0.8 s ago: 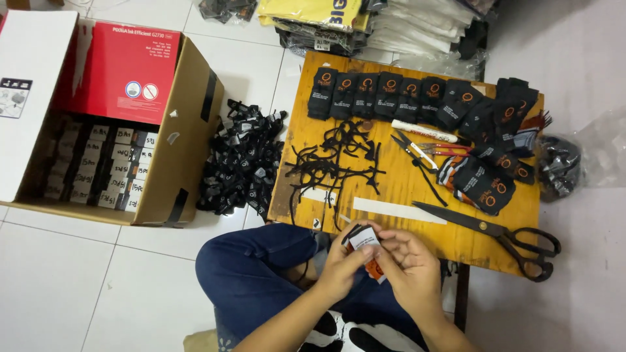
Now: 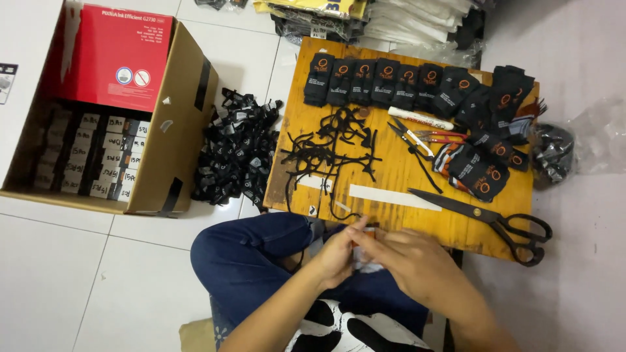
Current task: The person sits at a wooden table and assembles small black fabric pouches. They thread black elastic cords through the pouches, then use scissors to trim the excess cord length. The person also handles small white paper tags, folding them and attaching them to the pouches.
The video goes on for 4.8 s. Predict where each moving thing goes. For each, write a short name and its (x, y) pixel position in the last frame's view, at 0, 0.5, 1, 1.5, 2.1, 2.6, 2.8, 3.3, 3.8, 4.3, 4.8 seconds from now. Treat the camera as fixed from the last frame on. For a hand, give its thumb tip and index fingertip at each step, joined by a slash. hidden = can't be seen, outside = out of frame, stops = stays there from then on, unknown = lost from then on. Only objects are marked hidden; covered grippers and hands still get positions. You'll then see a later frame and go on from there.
stack of orange, white and black labels: (364, 250) (366, 263) (362, 257) (365, 254) (371, 256) (344, 241) (354, 244) (358, 247) (354, 239) (365, 246) (368, 252)
orange and white fabric label: hidden hidden hidden hidden hidden hidden (483, 183) (406, 248) (378, 245) hidden hidden
left hand: (358, 223)/(378, 227) (352, 219)/(387, 251) (338, 215)/(382, 248) (336, 220)/(377, 230) (374, 233)/(390, 255) (340, 213)/(358, 236) (347, 217)/(367, 237) (359, 224)/(378, 239) (370, 236)/(375, 229) (368, 251)/(374, 234) (374, 246)/(383, 238)
right hand: (382, 260)/(352, 230) (364, 254)/(357, 214) (363, 261)/(364, 243) (373, 250)/(384, 239) (379, 241)/(391, 237) (434, 218)/(441, 199) (470, 183)/(488, 164) (412, 252)/(409, 260) (386, 244)/(388, 226) (374, 248)/(371, 228) (374, 247)/(380, 226)

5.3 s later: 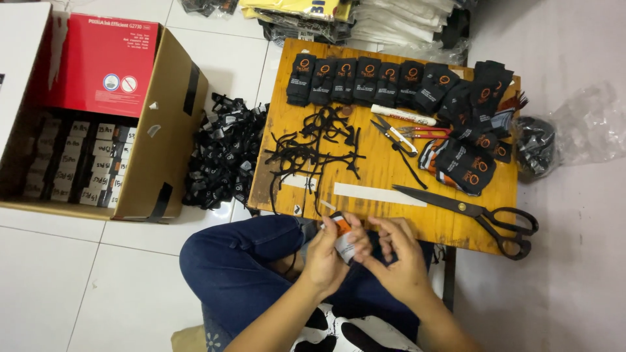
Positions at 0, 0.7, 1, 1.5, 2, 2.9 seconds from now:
orange and white fabric label: hidden hidden hidden (424, 200) (383, 229) (368, 240)
black fabric label with orange logo: hidden (456, 161) (460, 163) (421, 192) (417, 199) (417, 199)
left hand: (325, 214)/(356, 222) (341, 221)/(353, 225) (344, 222)/(353, 227) (346, 225)/(356, 227) (350, 237)/(360, 230) (362, 248)/(360, 242)
right hand: (357, 258)/(370, 218) (463, 180)/(461, 166) (463, 178)/(462, 163) (431, 191)/(433, 177) (389, 234)/(400, 228) (384, 245)/(367, 231)

